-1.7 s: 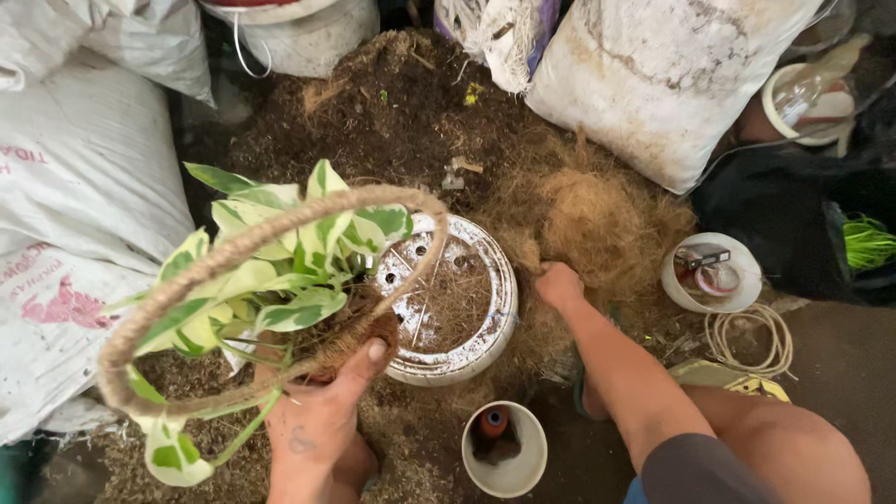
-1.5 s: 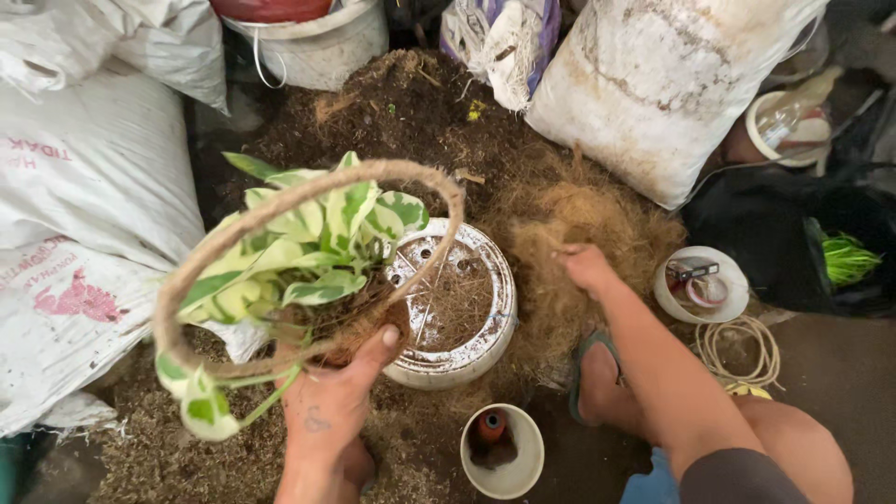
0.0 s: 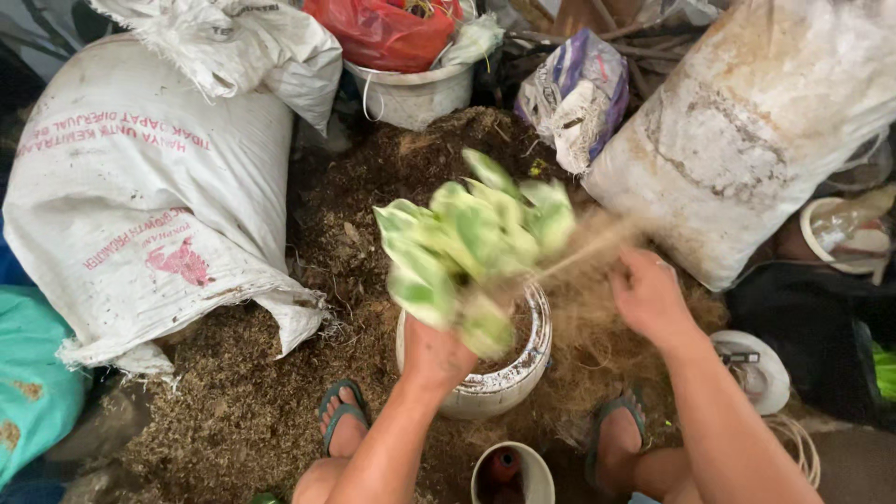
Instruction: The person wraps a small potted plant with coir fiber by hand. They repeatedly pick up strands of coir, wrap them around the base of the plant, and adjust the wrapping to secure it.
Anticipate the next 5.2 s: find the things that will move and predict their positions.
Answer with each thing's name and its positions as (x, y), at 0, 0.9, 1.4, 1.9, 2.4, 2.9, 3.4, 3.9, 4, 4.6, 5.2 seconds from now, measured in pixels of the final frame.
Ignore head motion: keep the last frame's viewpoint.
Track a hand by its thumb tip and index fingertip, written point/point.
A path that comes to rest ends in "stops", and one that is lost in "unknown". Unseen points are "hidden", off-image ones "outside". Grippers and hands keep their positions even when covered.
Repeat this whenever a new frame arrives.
variegated plant with coir root ball and rope hoop: (473, 259) (451, 272) (524, 295) (450, 283) (389, 253) (444, 264) (462, 273) (488, 290) (485, 291) (478, 287) (418, 251)
bunch of brown coir fiber: (595, 249) (615, 265) (634, 256) (653, 246) (673, 236) (611, 264) (559, 296) (550, 303) (552, 293) (558, 281) (613, 253)
left hand: (502, 310)/(467, 266) (472, 336)/(462, 279) (523, 356)/(503, 308) (446, 330)/(435, 311) (410, 305)/(411, 288) (454, 322)/(444, 277) (466, 339)/(462, 276) (473, 335)/(491, 305) (463, 335)/(490, 304) (458, 335)/(489, 301) (431, 299)/(427, 275)
right hand: (615, 274)/(616, 265) (641, 233)/(631, 216) (566, 278)/(556, 264) (548, 317)/(546, 255) (699, 234)/(692, 216) (635, 253)/(627, 227) (582, 296)/(551, 275) (548, 314)/(531, 293) (545, 301)/(536, 284) (560, 292)/(553, 254) (656, 242)/(653, 208)

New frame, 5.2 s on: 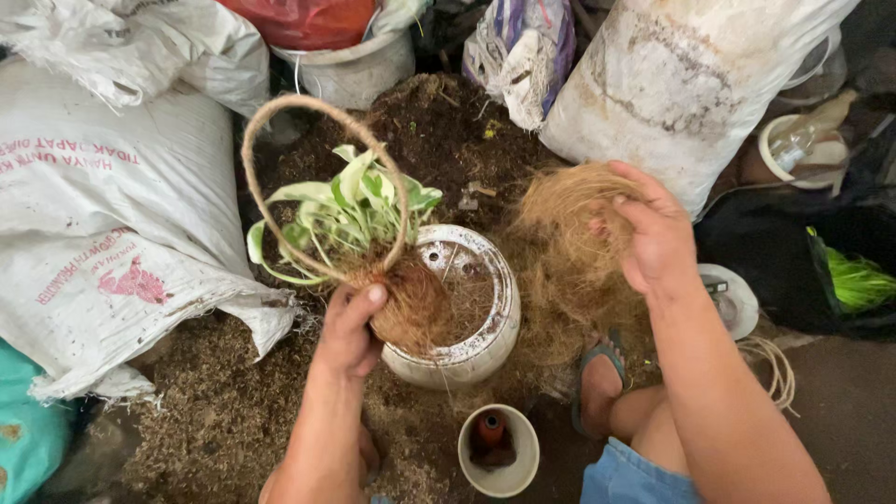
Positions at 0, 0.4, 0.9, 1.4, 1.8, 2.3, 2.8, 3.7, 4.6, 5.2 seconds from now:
variegated plant with coir root ball and rope hoop: (367, 245) (394, 264) (432, 276) (434, 283) (404, 282) (349, 268) (331, 281) (347, 275) (362, 254) (358, 263)
bunch of brown coir fiber: (574, 217) (542, 257) (509, 276) (512, 280) (553, 252) (565, 238) (583, 269) (566, 269) (585, 239) (562, 274)
left hand: (382, 295)/(385, 267) (396, 323)/(414, 273) (407, 329)/(448, 300) (405, 336)/(461, 295) (375, 334)/(433, 273) (317, 324)/(367, 248) (328, 318)/(375, 264) (368, 315)/(409, 291) (354, 291)/(390, 261) (348, 308)/(378, 279)
right hand: (611, 201)/(605, 165) (568, 243)/(547, 220) (510, 280)/(492, 254) (509, 287)/(493, 257) (573, 227)/(561, 215) (578, 241)/(573, 223) (543, 302)/(556, 302) (537, 289)/(544, 286) (592, 234)/(592, 219) (556, 292)/(573, 283)

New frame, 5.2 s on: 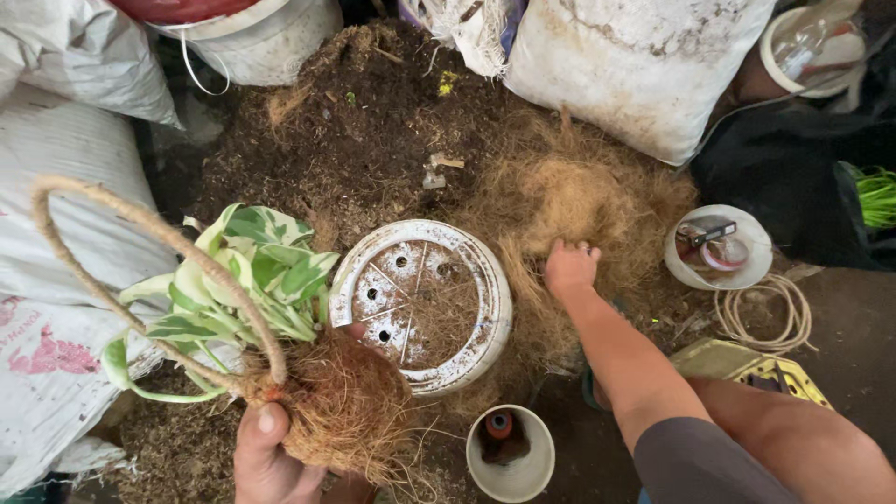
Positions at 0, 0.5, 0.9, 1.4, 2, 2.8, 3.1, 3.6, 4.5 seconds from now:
variegated plant with coir root ball and rope hoop: (280, 329) (256, 346) (268, 345) (242, 303) (349, 276) (362, 258) (369, 259) (354, 284) (354, 284)
bunch of brown coir fiber: (549, 241) (566, 221) (560, 216) (562, 198) (592, 188) (564, 237) (539, 243) (528, 261) (484, 287)
left hand: (268, 413)/(318, 332) (262, 425)/(305, 334) (270, 431)/(311, 339) (298, 356)/(290, 312) (376, 293)/(371, 286) (393, 279)/(361, 273) (402, 281)/(363, 273) (413, 291)/(363, 268) (454, 312)/(458, 285)
right hand: (544, 265)/(562, 251) (583, 212)/(580, 208) (558, 236)/(589, 223) (588, 192)/(589, 188) (652, 143)/(648, 143) (594, 218)/(597, 199) (557, 242)/(567, 215) (538, 257)/(529, 252) (501, 282)/(489, 270)

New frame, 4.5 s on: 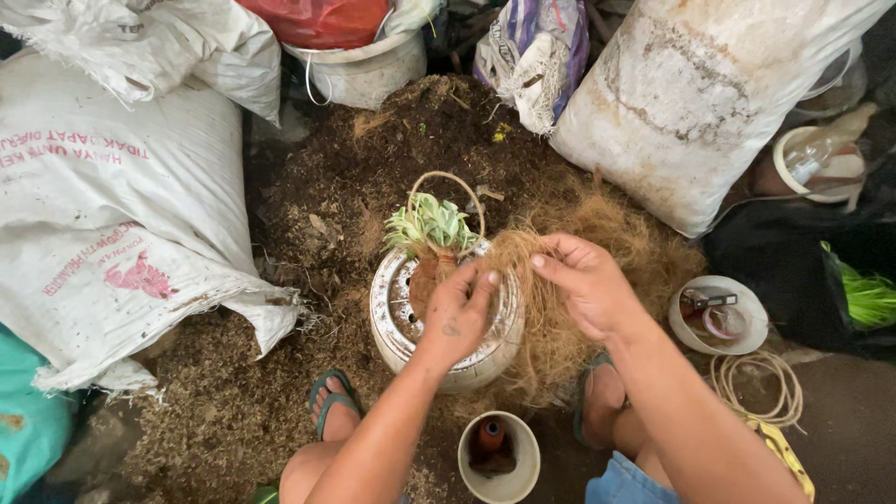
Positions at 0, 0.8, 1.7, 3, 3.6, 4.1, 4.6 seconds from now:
bunch of brown coir fiber: (518, 273) (453, 268) (407, 284) (455, 282) (481, 316) (494, 326) (498, 330)
left hand: (496, 277)/(500, 263) (452, 262)/(479, 268) (381, 243)/(404, 277) (484, 289)/(484, 282) (515, 331)/(512, 326) (526, 340)/(516, 365) (523, 361)/(534, 319)
right hand: (537, 259)/(529, 249) (472, 307)/(483, 281) (468, 344)/(462, 330) (494, 307)/(482, 268) (507, 305)/(501, 291) (511, 308)/(512, 306) (522, 305)/(516, 308)

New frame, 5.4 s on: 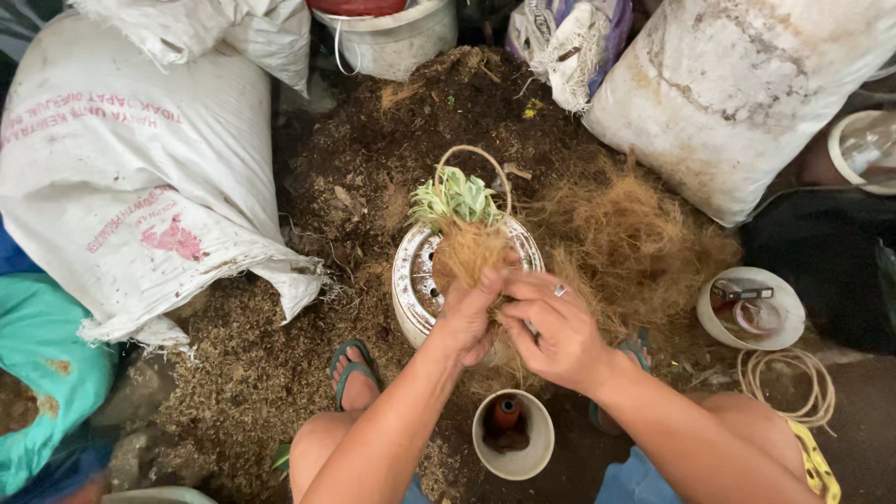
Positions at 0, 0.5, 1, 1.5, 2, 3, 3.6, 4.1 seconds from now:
bunch of brown coir fiber: (479, 259) (464, 264) (457, 266) (436, 260) (500, 277) (552, 261) (594, 246) (613, 211)
left hand: (486, 275)/(510, 260) (477, 254)/(512, 260) (448, 254)/(488, 262) (432, 236)/(454, 253) (532, 312)/(501, 257) (559, 300)/(569, 317) (485, 252)/(445, 239) (485, 275)/(458, 244)
right hand: (506, 314)/(511, 309) (502, 306)/(503, 287) (495, 309)/(501, 305) (588, 234)/(596, 212) (507, 310)/(502, 304) (562, 260)/(544, 265) (615, 234)/(585, 242) (623, 217)/(625, 195)

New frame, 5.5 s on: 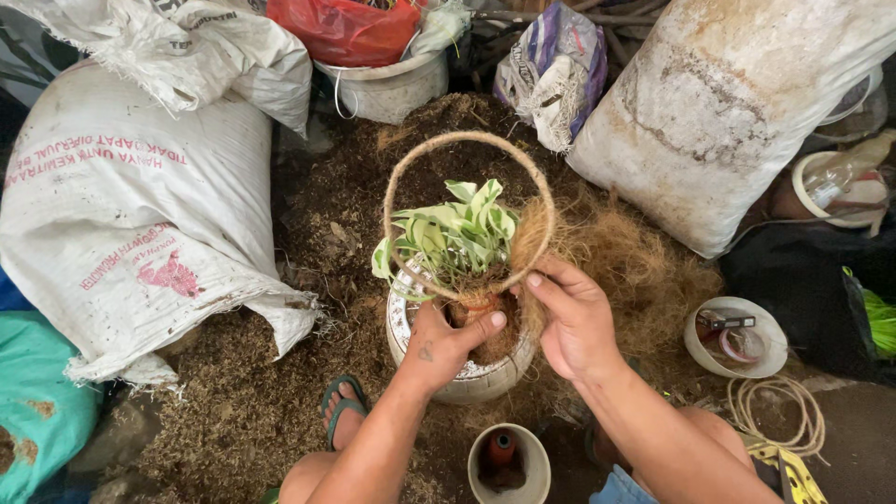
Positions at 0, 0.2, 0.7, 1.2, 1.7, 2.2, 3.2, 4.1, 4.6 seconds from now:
variegated plant with coir root ball and rope hoop: (462, 258) (458, 259) (451, 254) (455, 255) (463, 256) (452, 252) (467, 261) (436, 251) (445, 263)
bunch of brown coir fiber: (532, 255) (522, 255) (519, 261) (520, 263) (545, 261) (515, 254) (531, 272) (496, 249) (511, 270)
left hand: (500, 318)/(487, 292) (499, 317)/(483, 288) (496, 314)/(479, 287) (501, 311)/(488, 293) (507, 314)/(455, 267) (496, 304)/(476, 287) (485, 329)/(446, 279) (495, 313)/(473, 290) (513, 330)/(488, 299)
right hand: (535, 279)/(528, 263) (525, 287)/(514, 272) (524, 299)/(514, 263) (522, 300)/(515, 264) (535, 280)/(524, 270) (521, 293)/(517, 277) (507, 301)/(511, 286) (522, 299)/(516, 285) (507, 308)/(503, 299)

